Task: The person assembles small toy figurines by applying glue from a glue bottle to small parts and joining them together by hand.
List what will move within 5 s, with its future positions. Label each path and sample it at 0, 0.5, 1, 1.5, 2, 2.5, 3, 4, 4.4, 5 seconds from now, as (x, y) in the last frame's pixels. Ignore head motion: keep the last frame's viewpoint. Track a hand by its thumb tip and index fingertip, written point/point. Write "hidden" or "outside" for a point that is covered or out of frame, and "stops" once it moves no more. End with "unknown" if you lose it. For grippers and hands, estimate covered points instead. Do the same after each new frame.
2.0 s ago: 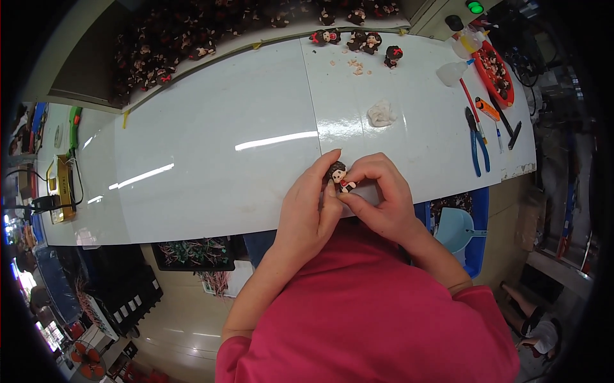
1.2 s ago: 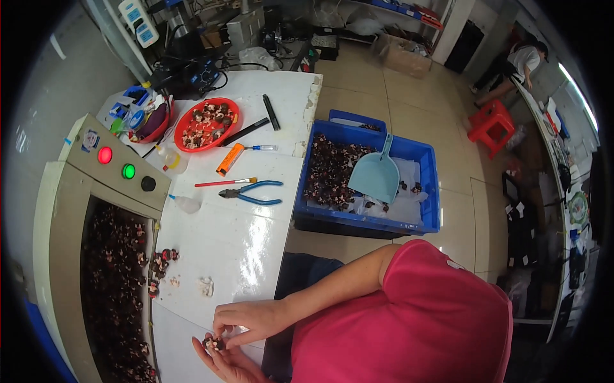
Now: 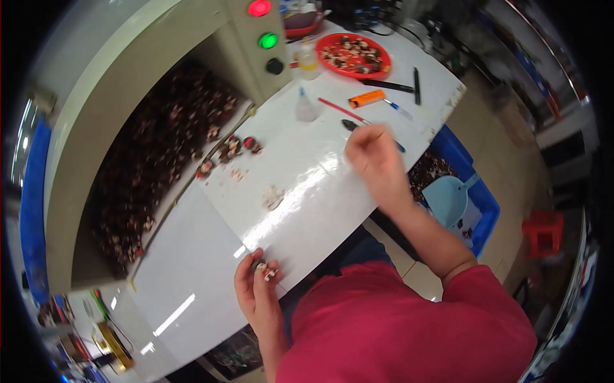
small brown monkey figurine with red bow: (264, 270) (271, 265) (271, 268) (271, 270) (269, 270) (270, 269) (276, 262) (278, 262) (269, 260) (261, 265)
translucent glue bottle with blue nozzle: (306, 108) (305, 103) (318, 223) (310, 239) (309, 238) (313, 233) (306, 110) (289, 123) stops
left hand: (257, 272)/(245, 252) (286, 274)/(255, 248) (283, 280)/(258, 250) (283, 282)/(259, 252) (282, 282)/(256, 251) (279, 281)/(261, 249) (290, 273)/(266, 244) (287, 273)/(256, 240) (278, 269)/(251, 237) (268, 273)/(241, 242)
right hand: (346, 154)/(353, 142) (294, 117)/(299, 103) (322, 246)/(308, 217) (312, 262)/(305, 230) (310, 262)/(301, 232) (312, 256)/(305, 227) (297, 127)/(300, 108) (287, 263)/(271, 254) (278, 262)/(263, 253) (270, 267)/(255, 258)

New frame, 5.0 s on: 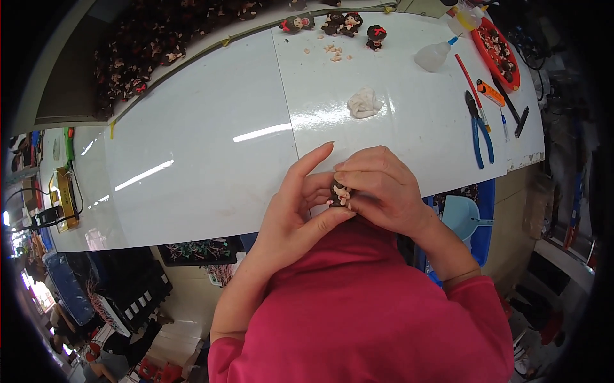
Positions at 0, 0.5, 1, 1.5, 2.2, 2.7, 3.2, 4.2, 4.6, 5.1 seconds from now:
small brown monkey figurine with red bow: (341, 193) (335, 193) (335, 195) (332, 195) (342, 183) (346, 180) (349, 183) (379, 190) (365, 193) (315, 204)
left hand: (347, 211)/(326, 145) (341, 213)/(321, 145) (341, 214)/(319, 147) (339, 214)/(317, 147) (349, 209)/(337, 152) (345, 196)/(344, 155) (345, 196)/(344, 163) (370, 192)/(362, 159) (359, 200)/(355, 162) (298, 203)/(306, 166)
right hand: (342, 199)/(344, 181) (338, 199)/(338, 182) (337, 200)/(337, 185) (335, 201)/(335, 186) (363, 184)/(366, 156) (365, 178)/(364, 166) (363, 178)/(367, 168) (391, 186)/(394, 173) (383, 187)/(381, 173) (448, 63)/(467, 37)

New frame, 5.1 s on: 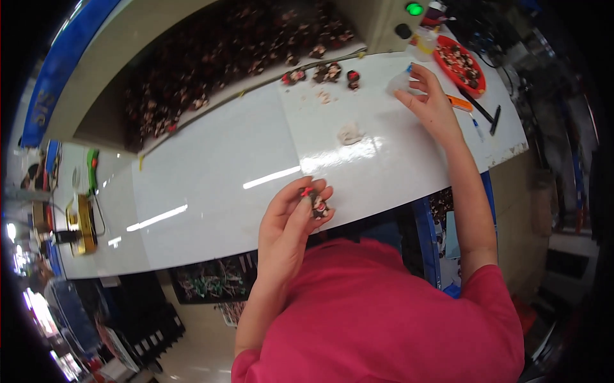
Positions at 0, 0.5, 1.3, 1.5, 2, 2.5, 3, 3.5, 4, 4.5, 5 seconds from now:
small brown monkey figurine with red bow: (315, 202) (304, 213) (309, 201) hidden hidden hidden (320, 198) (341, 194) (345, 200) (346, 201) (345, 205)
translucent glue bottle with blue nozzle: (400, 83) (413, 103) (374, 204) (371, 203) (366, 203) (363, 202) (419, 103) (415, 95) stops
left hand: (303, 200)/(306, 178) (287, 209)/(302, 189) (298, 200)/(307, 184) unknown
right hand: (398, 91)/(413, 66) (393, 117)/(396, 107) (357, 218)/(371, 200) (354, 216)/(369, 198) (353, 216)/(369, 200) (355, 214)/(371, 198) (412, 110)/(412, 100) (400, 149)/(399, 139) (358, 186)/(353, 184) (355, 186)/(351, 186) (356, 195)/(353, 193)

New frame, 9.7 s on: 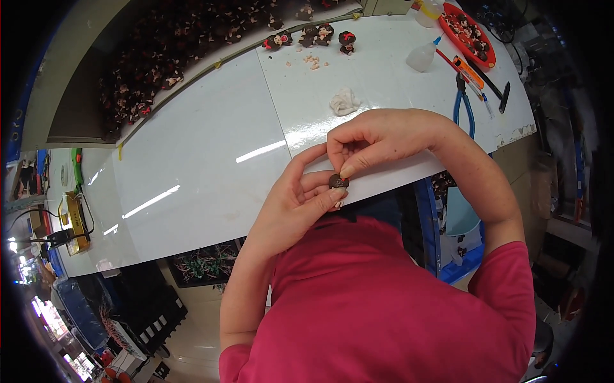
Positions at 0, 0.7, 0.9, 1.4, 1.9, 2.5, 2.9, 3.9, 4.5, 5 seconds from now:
small brown monkey figurine with red bow: (338, 187) (342, 187) (341, 185) (345, 166) (344, 158) (350, 153) (356, 154) (364, 157) (364, 164) (365, 167)
left hand: (340, 190)/(326, 148) (344, 190)/(330, 148) (339, 189)/(330, 148) (328, 167)/(332, 136) (326, 152)/(332, 130) (332, 149)/(336, 128) (339, 148)/(338, 128) (343, 144)/(359, 137) (344, 151)/(355, 145) (346, 153)/(356, 151)
right hand: (346, 177)/(345, 171) (348, 177)/(348, 170) (355, 180)/(349, 170) (355, 189)/(366, 162) (350, 188)/(363, 159) (358, 179)/(369, 153) (362, 178)/(372, 150) (360, 180)/(375, 150) (359, 189)/(375, 156) (358, 192)/(375, 159)

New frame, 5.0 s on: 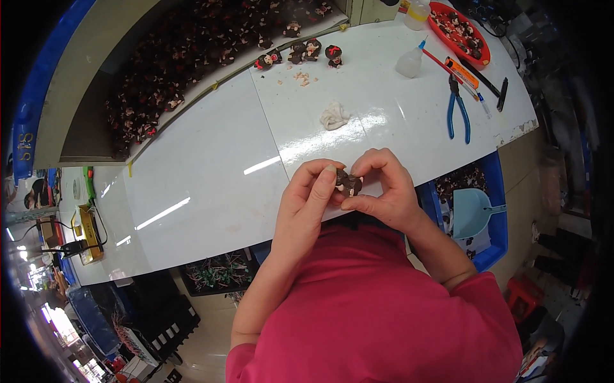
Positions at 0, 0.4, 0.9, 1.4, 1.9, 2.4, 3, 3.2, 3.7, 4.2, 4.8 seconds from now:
small brown monkey figurine with red bow: (347, 182) (348, 181) (342, 178) (343, 177) (350, 172) (312, 183) (306, 189) (309, 191) stops
translucent glue bottle with blue nozzle: (410, 62) (410, 62) (410, 62) (410, 62) (410, 62) (410, 62) (400, 88) (394, 150) (373, 176) (367, 177) (372, 175)
left hand: (326, 170)/(339, 167) (326, 169)/(340, 167) (363, 190)/(341, 161) (362, 186)/(342, 163) (363, 181)/(345, 160) (332, 194)/(311, 158) (326, 201)/(308, 163) (327, 204)/(312, 164) (329, 206)/(318, 170) unknown
right hand: (342, 206)/(358, 173) (343, 207)/(359, 173) (344, 193)/(350, 167) (343, 185)/(353, 164) (349, 179)/(355, 160) (417, 135)/(438, 100) (391, 102)/(390, 86) (385, 166)/(384, 138) (373, 199)/(372, 163) stops

